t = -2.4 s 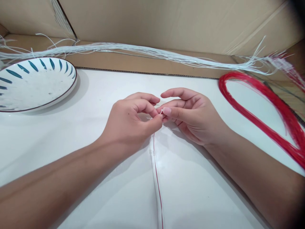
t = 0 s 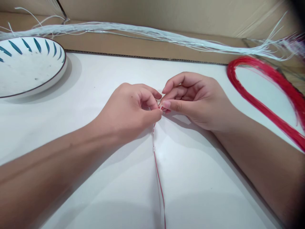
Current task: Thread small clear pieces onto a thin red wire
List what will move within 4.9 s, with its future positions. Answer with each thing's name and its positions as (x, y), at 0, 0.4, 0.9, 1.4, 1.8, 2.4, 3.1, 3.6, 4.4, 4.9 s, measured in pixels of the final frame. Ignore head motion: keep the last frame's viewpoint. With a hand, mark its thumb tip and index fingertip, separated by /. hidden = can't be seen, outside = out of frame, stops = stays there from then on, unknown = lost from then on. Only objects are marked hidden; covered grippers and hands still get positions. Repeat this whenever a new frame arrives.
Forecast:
thin red and white wire strand with clear beads: (156, 162) (156, 162) (156, 161) (160, 159) (163, 159) (164, 160) (164, 159) (157, 152) (156, 153) (157, 157)
left hand: (158, 111)/(158, 121) (156, 112)/(158, 121) (161, 110)/(159, 119) (169, 106)/(168, 114) (170, 104)/(163, 114) (170, 106)/(162, 117) (166, 119)/(163, 111) (162, 92)/(155, 103) (161, 95)/(153, 107) (163, 109)/(162, 116)
right hand: (160, 107)/(166, 95) (159, 108)/(165, 95) (160, 109)/(165, 95) (165, 94)/(171, 81) (162, 94)/(163, 97) (166, 91)/(166, 97) (165, 91)/(166, 97) (173, 80)/(169, 84) (169, 87)/(167, 91) (172, 88)/(170, 88)

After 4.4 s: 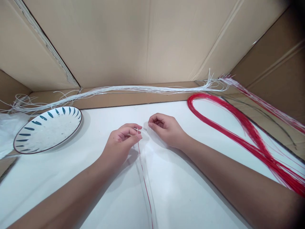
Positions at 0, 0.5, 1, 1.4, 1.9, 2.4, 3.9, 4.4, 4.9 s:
left hand: (142, 134)/(139, 142) (144, 144)/(142, 149) (145, 144)/(144, 149) (145, 144)/(143, 149) (144, 143)/(143, 148) (146, 143)/(144, 150) (145, 144)/(146, 149) (147, 139)/(150, 149) (147, 135)/(150, 144)
right hand: (149, 125)/(149, 127) (144, 134)/(144, 132) (143, 134)/(144, 133) (143, 135)/(145, 133) (142, 136)/(143, 134) (142, 136)/(144, 133) (142, 138)/(146, 132) (143, 134)/(147, 129) (143, 132)/(147, 127)

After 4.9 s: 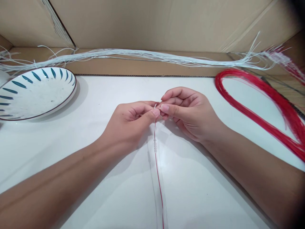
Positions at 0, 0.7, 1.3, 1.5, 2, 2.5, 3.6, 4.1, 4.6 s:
thin red and white wire strand with clear beads: (157, 165) (157, 168) (155, 169) (155, 169) (152, 169) (153, 168) (153, 170) stops
small clear bead: (160, 107) (160, 111) (159, 112) (159, 113) (158, 113) (158, 113) (159, 117) stops
left hand: (163, 111)/(167, 124) (158, 118)/(163, 129) (158, 119)/(162, 132) (158, 120)/(161, 132) (160, 119)/(160, 133) (155, 114)/(156, 129) (156, 121)/(157, 137) stops
right hand: (160, 106)/(165, 100) (158, 110)/(163, 106) (157, 112)/(162, 107) (157, 112)/(162, 107) (155, 114)/(161, 108) (155, 116)/(161, 108) (159, 116)/(166, 112) stops

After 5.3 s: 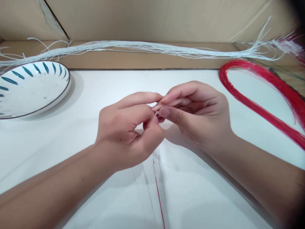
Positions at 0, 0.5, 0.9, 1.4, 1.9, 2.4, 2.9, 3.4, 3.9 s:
thin red and white wire strand with clear beads: (155, 173) (153, 171) (163, 163) (160, 167) (152, 167) (146, 165) (149, 164) (159, 176) (159, 177)
left hand: (154, 117)/(155, 135) (154, 117)/(158, 131) (168, 112)/(167, 126) (165, 113)/(168, 128) (156, 107)/(159, 121) (156, 107)/(155, 117) (153, 105)/(153, 116) (165, 106)/(159, 116) (157, 118)/(159, 119)
right hand: (158, 111)/(168, 107) (159, 113)/(167, 109) (162, 99)/(173, 89) (159, 103)/(164, 89) (158, 100)/(161, 87) (154, 107)/(160, 87) (156, 100)/(158, 105) (158, 101)/(160, 107) (167, 90)/(166, 101)

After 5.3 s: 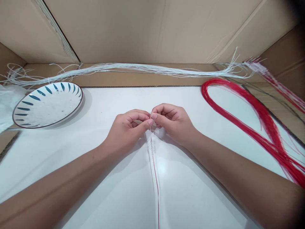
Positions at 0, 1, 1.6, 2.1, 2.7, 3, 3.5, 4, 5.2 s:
thin red and white wire strand with clear beads: (155, 170) (153, 171) (150, 172) (152, 169) (147, 166) (146, 167) (145, 166) (146, 163) (145, 162)
left hand: (154, 121)/(153, 126) (153, 122)/(152, 126) (152, 130)/(152, 134) (154, 124)/(152, 128) (143, 115)/(143, 119) (149, 122)/(147, 127) (151, 127)/(152, 130) stops
right hand: (148, 117)/(152, 119) (148, 116)/(152, 121) (154, 129)/(155, 129) (152, 116)/(153, 120) (154, 117)/(149, 117) (149, 115)/(150, 117) (151, 117)/(151, 116) (151, 120)/(154, 116) (150, 121)/(152, 118)

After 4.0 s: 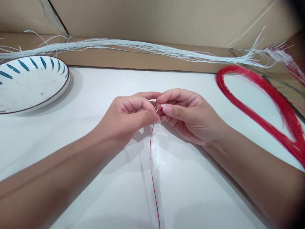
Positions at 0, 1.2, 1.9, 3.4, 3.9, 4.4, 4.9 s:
thin red and white wire strand with clear beads: (151, 168) (150, 165) (150, 164) (150, 166) (153, 166) (158, 170) (157, 169)
left hand: (159, 117)/(161, 122) (157, 117)/(159, 124) (159, 116)/(160, 124) (163, 117)/(156, 125) (166, 115)/(161, 122) (170, 116)/(161, 122) (163, 121)/(166, 112)
right hand: (160, 108)/(164, 103) (159, 110)/(162, 106) (156, 112)/(158, 108) (157, 112)/(160, 107) (158, 106)/(161, 96) (158, 105)/(163, 111) (166, 96)/(167, 106)

